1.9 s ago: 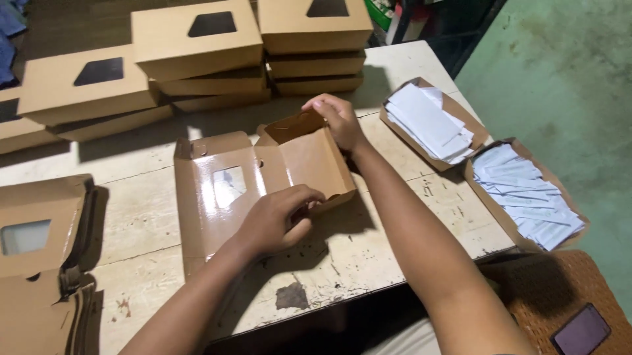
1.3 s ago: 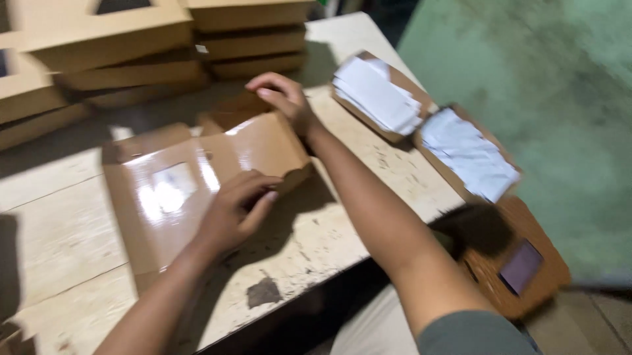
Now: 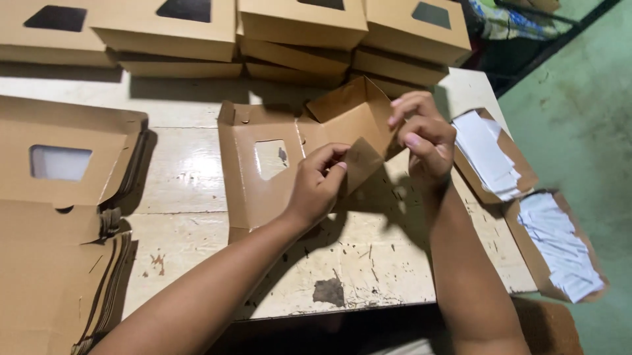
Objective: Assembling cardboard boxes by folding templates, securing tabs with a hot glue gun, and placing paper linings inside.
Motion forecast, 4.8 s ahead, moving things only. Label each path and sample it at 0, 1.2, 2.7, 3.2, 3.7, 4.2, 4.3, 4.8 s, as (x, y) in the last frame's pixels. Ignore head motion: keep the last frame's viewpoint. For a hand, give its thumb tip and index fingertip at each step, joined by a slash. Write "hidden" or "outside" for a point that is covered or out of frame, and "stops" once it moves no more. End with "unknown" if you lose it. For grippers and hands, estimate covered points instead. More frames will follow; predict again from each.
brown cardboard box with window lid: (306, 153) (302, 151) (301, 149) (299, 157) (310, 164) (265, 90) (271, 86) (328, 95)
left hand: (345, 163)/(356, 149) (345, 163)/(355, 155) (352, 167)/(357, 160) (370, 196)/(364, 162) (379, 237)/(386, 222) (286, 156)/(283, 154) (266, 132)/(287, 135) (289, 108)/(309, 115)
right hand: (404, 140)/(400, 148) (362, 156)/(374, 155) (363, 146)/(355, 128) (387, 156)/(390, 152) (438, 165)/(441, 150) (354, 183)/(365, 175) (338, 182)/(349, 178) (314, 165)/(311, 157)

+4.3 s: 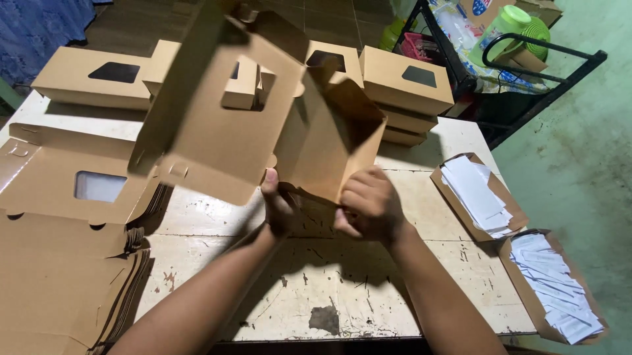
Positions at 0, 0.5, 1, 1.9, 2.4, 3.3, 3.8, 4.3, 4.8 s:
brown cardboard box with window lid: (281, 128) (331, 137) (356, 144) (365, 182) (376, 182) (366, 162) (334, 132) (339, 145) (334, 151)
left hand: (274, 167)/(293, 170) (296, 147)/(313, 153) (324, 159)/(327, 135) (316, 163)/(330, 138) (323, 158)/(331, 138) (317, 167)/(332, 139) (291, 165)/(302, 162) (288, 145)/(299, 149) (291, 143)/(294, 141)
right hand: (337, 213)/(347, 210) (316, 198)/(314, 190) (323, 190)/(324, 189) (336, 212)/(338, 208) (344, 218)/(346, 212) (333, 193)/(336, 185) (390, 154)/(383, 149) (398, 150)/(380, 145) (386, 161)/(373, 156)

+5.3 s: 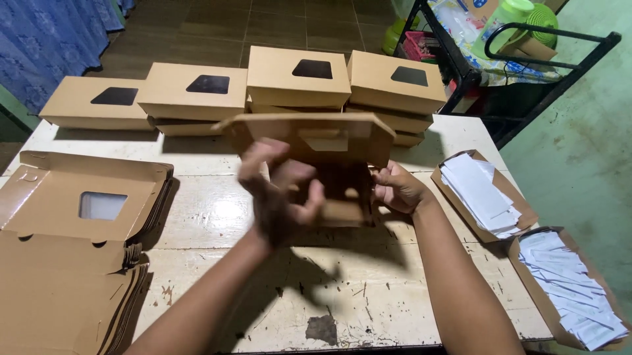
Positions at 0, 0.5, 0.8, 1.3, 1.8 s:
brown cardboard box with window lid: (321, 166) (300, 159) stops
left hand: (311, 176)/(272, 163) (343, 207)/(327, 197) (345, 212)/(332, 205) (341, 209)/(334, 205) (346, 211)/(331, 212)
right hand: (373, 178)/(361, 165) (347, 193)/(347, 185) (344, 198)/(344, 186) (341, 198)/(343, 187) (348, 190)/(339, 181)

